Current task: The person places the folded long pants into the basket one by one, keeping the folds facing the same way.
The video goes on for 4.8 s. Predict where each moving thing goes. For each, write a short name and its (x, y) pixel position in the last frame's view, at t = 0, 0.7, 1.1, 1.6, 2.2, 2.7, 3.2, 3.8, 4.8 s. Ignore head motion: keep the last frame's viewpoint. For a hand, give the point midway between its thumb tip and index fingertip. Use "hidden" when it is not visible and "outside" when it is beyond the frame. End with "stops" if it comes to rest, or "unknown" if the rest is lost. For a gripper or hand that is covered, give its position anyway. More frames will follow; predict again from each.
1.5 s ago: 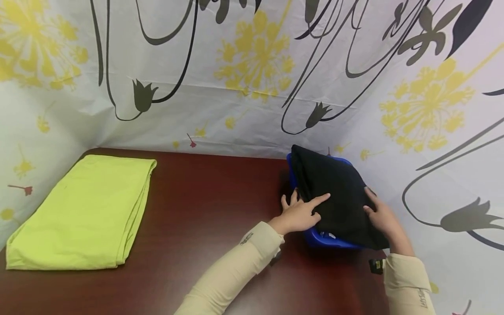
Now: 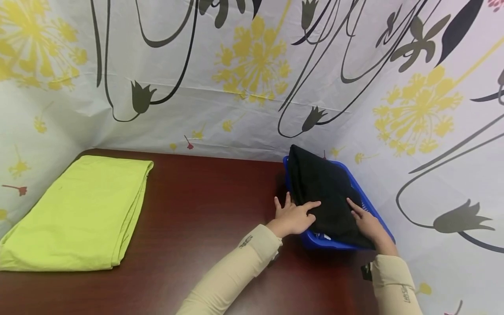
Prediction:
left hand: (323, 208) (314, 201) unknown
right hand: (354, 204) (367, 202) (358, 195) (317, 186) (279, 192) (258, 193) (240, 196) (214, 212) (174, 236)

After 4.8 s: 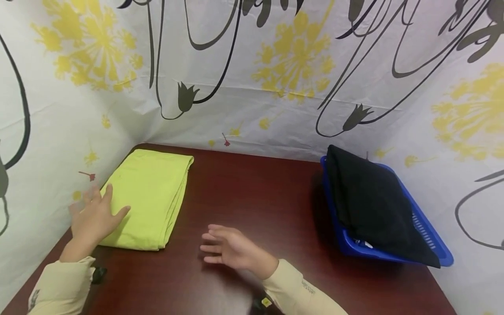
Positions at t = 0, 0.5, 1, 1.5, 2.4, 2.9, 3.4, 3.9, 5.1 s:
folded lime-yellow pants: (140, 199) (140, 199) (140, 199) (140, 199) (145, 199) (151, 206) (151, 207) (154, 209) (171, 192)
left hand: (125, 195) (116, 200) (111, 200) (114, 202) (104, 204) (121, 220) (124, 220) (135, 220) (158, 216)
right hand: (213, 229) (203, 233) (194, 235) (178, 230) (182, 219) (183, 219) (184, 220) (188, 226) (215, 213)

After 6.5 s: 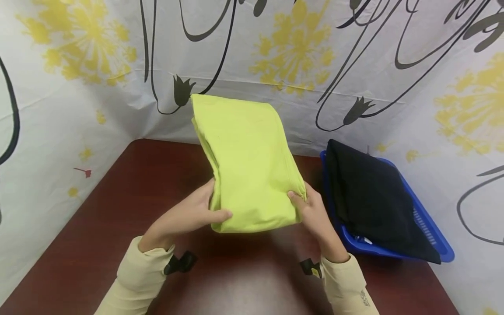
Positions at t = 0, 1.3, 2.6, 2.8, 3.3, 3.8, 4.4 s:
folded lime-yellow pants: (249, 164) (349, 172) (378, 187) (375, 190) (367, 190) stops
left hand: (239, 195) (327, 184) (355, 194) (352, 184) (345, 188) stops
right hand: (293, 189) (399, 190) (440, 197) (429, 202) (411, 205) (411, 204) (416, 206)

